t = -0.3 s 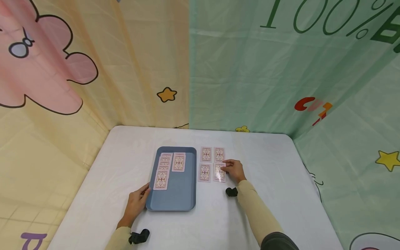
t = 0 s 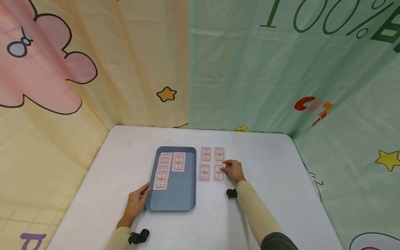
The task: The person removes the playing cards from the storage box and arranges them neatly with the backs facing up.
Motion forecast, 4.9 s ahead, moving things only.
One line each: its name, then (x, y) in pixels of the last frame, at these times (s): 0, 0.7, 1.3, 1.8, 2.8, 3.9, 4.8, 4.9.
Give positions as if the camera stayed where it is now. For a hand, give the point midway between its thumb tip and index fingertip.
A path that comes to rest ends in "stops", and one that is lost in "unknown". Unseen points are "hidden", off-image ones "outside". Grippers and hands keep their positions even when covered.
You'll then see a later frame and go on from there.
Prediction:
red-backed playing card: (161, 180) (161, 180) (161, 180) (161, 180) (161, 180) (164, 180) (187, 164) (191, 162)
right hand: (221, 167) (206, 164) (173, 166) (161, 169) (160, 177) (163, 173) (186, 157) (191, 155)

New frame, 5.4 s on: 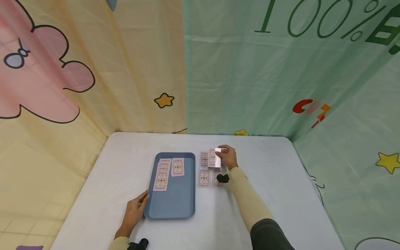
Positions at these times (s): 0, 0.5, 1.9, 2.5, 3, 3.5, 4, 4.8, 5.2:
red-backed playing card: (214, 158) (230, 158) stops
right hand: (215, 150) (231, 151) (230, 152) (204, 159) (183, 164) (170, 169) (164, 173) (161, 178) (161, 179)

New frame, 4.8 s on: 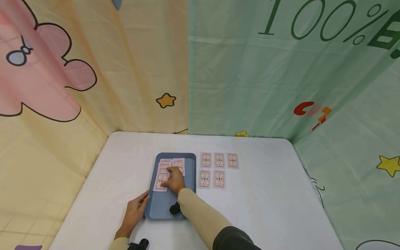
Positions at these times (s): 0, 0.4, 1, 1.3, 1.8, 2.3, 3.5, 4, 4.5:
red-backed playing card: (161, 182) (162, 183) (162, 184) (168, 181) (184, 178) (203, 173) (233, 179) stops
right hand: (161, 178) (161, 179) (161, 177) (167, 173) (182, 168) (202, 164) (233, 170) (234, 173) (235, 173)

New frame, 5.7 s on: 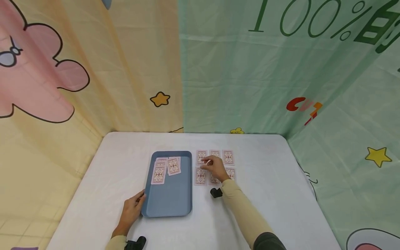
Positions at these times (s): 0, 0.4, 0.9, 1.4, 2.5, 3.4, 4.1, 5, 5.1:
red-backed playing card: (158, 175) (158, 175) (158, 175) (158, 175) (158, 175) (158, 177) (173, 172) (203, 162) (207, 161)
right hand: (200, 165) (182, 165) (166, 168) (160, 171) (158, 174) (157, 172) (173, 166) (204, 156) (207, 154)

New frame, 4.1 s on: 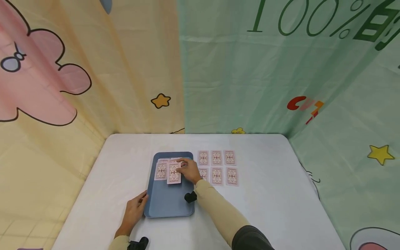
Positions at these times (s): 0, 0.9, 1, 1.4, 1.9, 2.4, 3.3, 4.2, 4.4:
red-backed playing card: (174, 173) (204, 162) (208, 161) (224, 158) (239, 156) (244, 157) stops
right hand: (174, 167) (205, 156) (209, 155) (227, 151) (242, 149) (246, 153) (244, 151) (208, 153) (202, 154)

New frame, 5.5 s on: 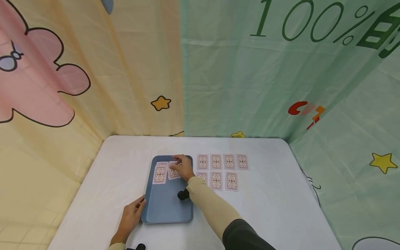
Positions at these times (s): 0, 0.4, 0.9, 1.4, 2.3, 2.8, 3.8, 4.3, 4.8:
red-backed playing card: (159, 175) (159, 175) (159, 175) (159, 176) (160, 176) (163, 178) (183, 180) (197, 177) (214, 175)
right hand: (169, 163) (162, 168) (160, 169) (158, 173) (159, 170) (163, 170) (181, 172) (196, 168) (214, 167)

